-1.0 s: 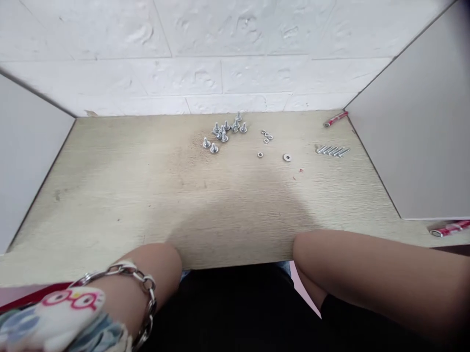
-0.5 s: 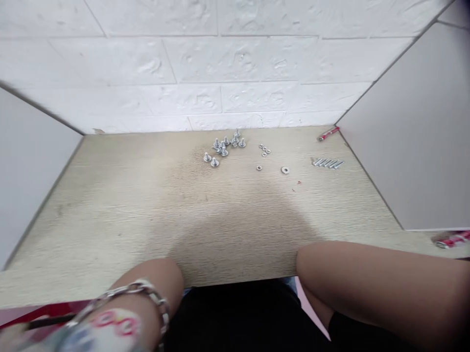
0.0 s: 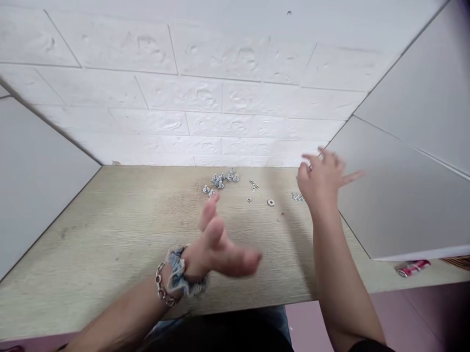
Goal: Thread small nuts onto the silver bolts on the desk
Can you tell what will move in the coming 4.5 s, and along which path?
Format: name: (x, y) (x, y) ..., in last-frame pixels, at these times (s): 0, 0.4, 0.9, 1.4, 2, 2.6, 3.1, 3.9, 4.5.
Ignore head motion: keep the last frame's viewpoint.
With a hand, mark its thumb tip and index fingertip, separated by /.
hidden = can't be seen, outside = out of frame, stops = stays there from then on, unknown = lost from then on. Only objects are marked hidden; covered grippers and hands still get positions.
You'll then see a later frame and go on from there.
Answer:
silver bolt: (295, 196) (297, 199) (271, 185) (236, 207) stops
flat silver washer: (271, 202) (271, 202) (271, 202) (271, 203) (271, 204) (270, 197) (245, 209) (238, 211) (238, 209)
left hand: (248, 229)/(254, 211) (232, 206)/(240, 203) (235, 209)/(237, 191) (238, 212)/(241, 207) stops
right hand: (304, 173)/(299, 170) (298, 195)/(295, 196) (273, 184)/(272, 186) (246, 197)/(246, 200) (273, 208)/(273, 207) (270, 201)/(270, 200) (244, 213)/(241, 210) (239, 216)/(235, 210) (239, 211)/(232, 205)

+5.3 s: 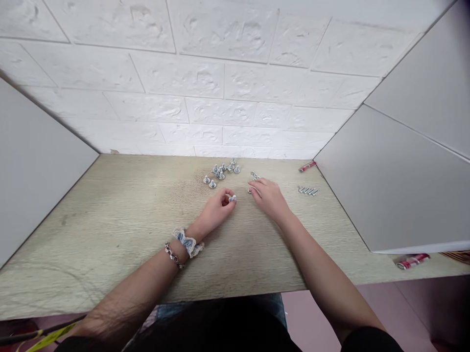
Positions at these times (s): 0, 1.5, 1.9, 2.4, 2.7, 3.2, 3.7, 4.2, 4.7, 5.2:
silver bolt: (232, 198) (237, 200) (237, 197) (237, 193) (229, 188) (234, 198) (237, 195) stops
flat silver washer: (233, 198) hidden hidden (237, 193) (229, 188) (234, 198) (237, 195) stops
small silver nut: (249, 191) (240, 198) (239, 195) (237, 192) (229, 186) (235, 197) (237, 194) (234, 191) stops
left hand: (236, 201)/(235, 199) (239, 202)/(242, 203) (246, 208)/(246, 213) (240, 197)/(238, 204) (232, 190)/(232, 194) (236, 201)/(239, 199) (242, 200)/(245, 201) stops
right hand: (250, 189)/(246, 185) (240, 198)/(241, 199) (241, 193)/(248, 201) (240, 191)/(231, 180) (248, 191)/(237, 191) (239, 197)/(233, 195) (238, 199)/(232, 184) (238, 196)/(232, 186) (239, 192)/(233, 193) (238, 192)/(233, 185)

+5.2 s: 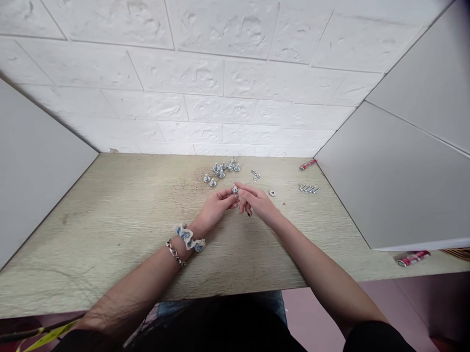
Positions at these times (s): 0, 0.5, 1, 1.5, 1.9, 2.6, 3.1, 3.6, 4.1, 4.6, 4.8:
silver bolt: (235, 191) (235, 191) (235, 191) (240, 196) (235, 200) (228, 193) (223, 190) (226, 192) (233, 199) (232, 198) (234, 202)
flat silver washer: (235, 191) (235, 191) (235, 191) (240, 196) hidden hidden (223, 190) (227, 192) (233, 199) (232, 198) (234, 202)
small silver nut: (235, 189) (235, 189) (235, 189) (241, 195) hidden hidden (224, 190) (227, 192) (230, 195) stops
left hand: (242, 197)/(243, 197) (241, 196)/(241, 196) (241, 197)/(243, 195) (245, 200)/(246, 206) (239, 191)/(243, 207) (238, 192)/(237, 187) (223, 183)/(225, 183) (227, 185)/(229, 184) (236, 191)/(236, 187) (234, 188)/(234, 187) (238, 192)/(239, 189)
right hand: (239, 191)/(233, 184) (247, 184)/(240, 187) (246, 184)/(243, 198) (240, 189)/(233, 191) (235, 197)/(234, 207) (232, 203)/(230, 211) (232, 204)/(229, 210) (234, 201)/(228, 204) (231, 204)/(224, 200) (243, 187)/(244, 200) (236, 197)/(229, 198)

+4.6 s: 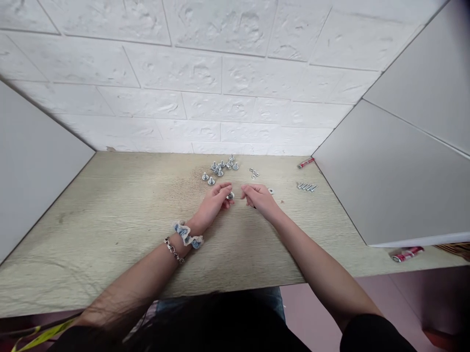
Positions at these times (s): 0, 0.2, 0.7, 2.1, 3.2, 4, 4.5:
silver bolt: (231, 196) (233, 200) (229, 194) (238, 201) (231, 199) (228, 195) (233, 201)
flat silver washer: (231, 196) (233, 200) (229, 194) (238, 201) hidden (228, 195) hidden
left hand: (232, 186)/(233, 185) (236, 190)/(237, 187) (231, 185)/(231, 184) (241, 195)/(242, 190) (237, 190)/(240, 190) (230, 186)/(230, 182) (238, 190)/(239, 193)
right hand: (241, 185)/(243, 198) (234, 194)/(228, 196) (242, 186)/(245, 201) (231, 205)/(227, 198) (234, 198)/(233, 196) (232, 201)/(226, 194) (236, 196)/(233, 201)

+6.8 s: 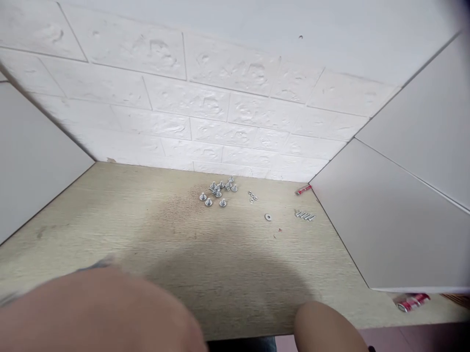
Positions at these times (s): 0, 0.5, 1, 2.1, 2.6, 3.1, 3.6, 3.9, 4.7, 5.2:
silver bolt: (298, 213) (298, 213) (297, 212) (234, 229) (236, 231) (235, 232) (234, 230) (233, 230) (231, 227) (229, 224)
flat silver washer: (268, 217) (268, 217) (268, 217) hidden (267, 214) (267, 215) (249, 219) (236, 229) (232, 227) (230, 224)

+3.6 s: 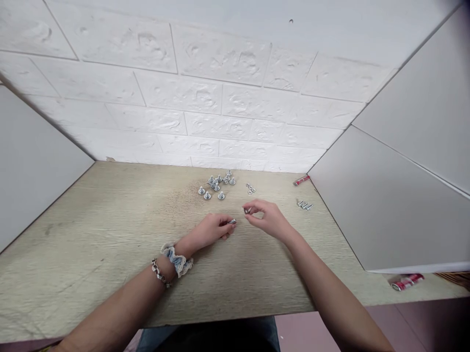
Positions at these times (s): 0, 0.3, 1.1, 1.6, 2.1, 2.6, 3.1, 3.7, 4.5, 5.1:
flat silver washer: (247, 210) (235, 220) (230, 218) (228, 216) (230, 217) stops
small silver nut: (250, 193) (250, 193) (250, 193) (250, 197) (250, 200) (250, 204) (249, 207) (241, 222) (239, 222) (233, 220)
left hand: (237, 225)/(232, 235) (233, 226)/(233, 234) (237, 222)/(233, 229) (235, 219)/(239, 218) (235, 221)/(240, 221) (235, 224)/(237, 228) (235, 224)/(237, 227) (237, 223)/(238, 226) (235, 223)/(237, 227) (232, 224)/(233, 232)
right hand: (247, 216)/(242, 209) (237, 225)/(229, 221) (232, 229)/(227, 214) (240, 213)/(242, 193) (242, 209)/(244, 192) (251, 208)/(248, 204) (249, 210)/(249, 212) (242, 228)/(243, 229) (242, 227)/(239, 224) (235, 224)/(238, 227)

